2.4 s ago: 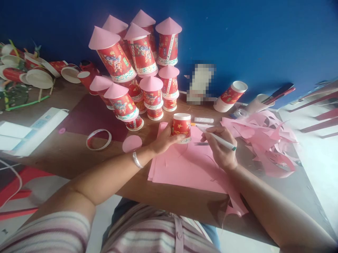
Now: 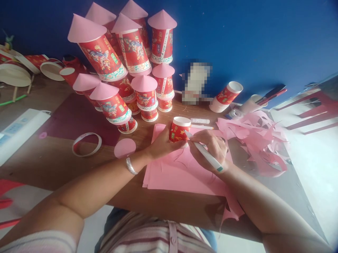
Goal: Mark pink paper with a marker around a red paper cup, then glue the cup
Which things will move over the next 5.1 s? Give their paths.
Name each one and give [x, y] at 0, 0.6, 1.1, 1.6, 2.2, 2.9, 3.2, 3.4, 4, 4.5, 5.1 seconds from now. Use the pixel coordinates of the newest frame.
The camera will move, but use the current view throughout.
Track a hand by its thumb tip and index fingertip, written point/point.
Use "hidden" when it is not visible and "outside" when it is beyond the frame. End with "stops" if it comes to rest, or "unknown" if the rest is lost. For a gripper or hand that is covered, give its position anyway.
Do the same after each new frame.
white marker with green end: [205, 153] [198, 156] [199, 155] [202, 152] [210, 149] [211, 149] [211, 157] [199, 162] [191, 157] stops
left hand: [191, 141]/[182, 128] [191, 145]/[182, 130] [191, 142]/[180, 130] [187, 140]/[182, 129] [180, 141]/[186, 132] [179, 138]/[182, 131] [180, 137]/[181, 131] [183, 140]/[180, 129] [191, 145]/[181, 129] [190, 145]/[179, 128] [188, 140]/[179, 128]
right hand: [192, 138]/[188, 140] [188, 143]/[181, 141] [191, 140]/[184, 142] [193, 137]/[188, 140] [197, 133]/[195, 139] [193, 137]/[193, 142] [194, 141]/[193, 147] [188, 145]/[184, 151] [187, 145]/[179, 145] [185, 148]/[178, 148] [187, 146]/[180, 149]

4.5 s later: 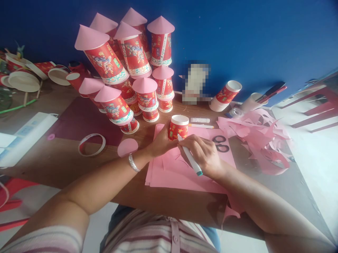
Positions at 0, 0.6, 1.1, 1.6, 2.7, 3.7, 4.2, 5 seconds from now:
white marker with green end: [190, 157] [192, 156] [197, 154] [199, 151] [206, 141] [210, 143] [209, 142] [203, 149]
left hand: [190, 144]/[180, 127] [188, 139]/[179, 127] [183, 136]/[179, 127] [180, 136]/[181, 128] [183, 134]/[183, 127] [185, 139]/[184, 128] stops
right hand: [185, 146]/[179, 147] [187, 145]/[180, 147] [191, 140]/[185, 143] [192, 137]/[186, 141] [192, 133]/[193, 133] [198, 133]/[197, 138] [197, 133]/[196, 137] [194, 138]/[191, 143]

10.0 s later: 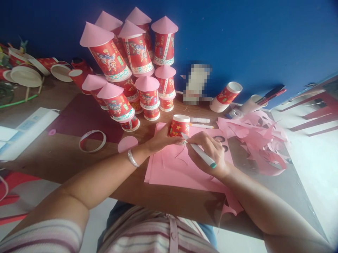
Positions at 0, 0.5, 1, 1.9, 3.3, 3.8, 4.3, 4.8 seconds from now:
white marker with green end: [200, 152] [206, 148] [203, 149] [206, 149] [203, 152] [202, 150] [200, 154] [203, 150]
right hand: [192, 142]/[188, 144] [197, 135]/[193, 139] [195, 138]/[190, 142] [197, 136]/[193, 141] [194, 141]/[190, 144] [195, 139]/[190, 142] [191, 143]/[188, 146] [192, 141]/[188, 142]

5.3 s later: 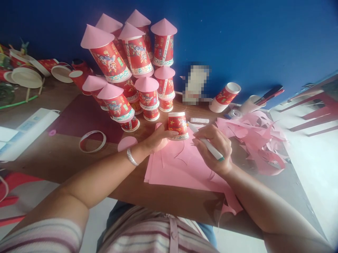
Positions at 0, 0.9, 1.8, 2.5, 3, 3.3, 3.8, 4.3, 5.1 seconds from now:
white marker with green end: [209, 146] [203, 146] [202, 146] [200, 151] [198, 149] [198, 149] [199, 153] [195, 152] [195, 151]
left hand: [182, 134]/[183, 125] [186, 138]/[185, 130] [186, 138]/[183, 132] [186, 140]/[183, 127] [186, 138]/[183, 128] [184, 137]/[183, 129] [184, 137]/[182, 127] [188, 141]/[182, 126] [184, 136]/[182, 126]
right hand: [195, 137]/[195, 139] [193, 137]/[191, 138] [194, 136]/[194, 140] [192, 141]/[188, 142] [192, 140]/[188, 141] [192, 140]/[189, 142] [192, 142]/[189, 145] [192, 144]/[185, 143] [192, 144]/[185, 144]

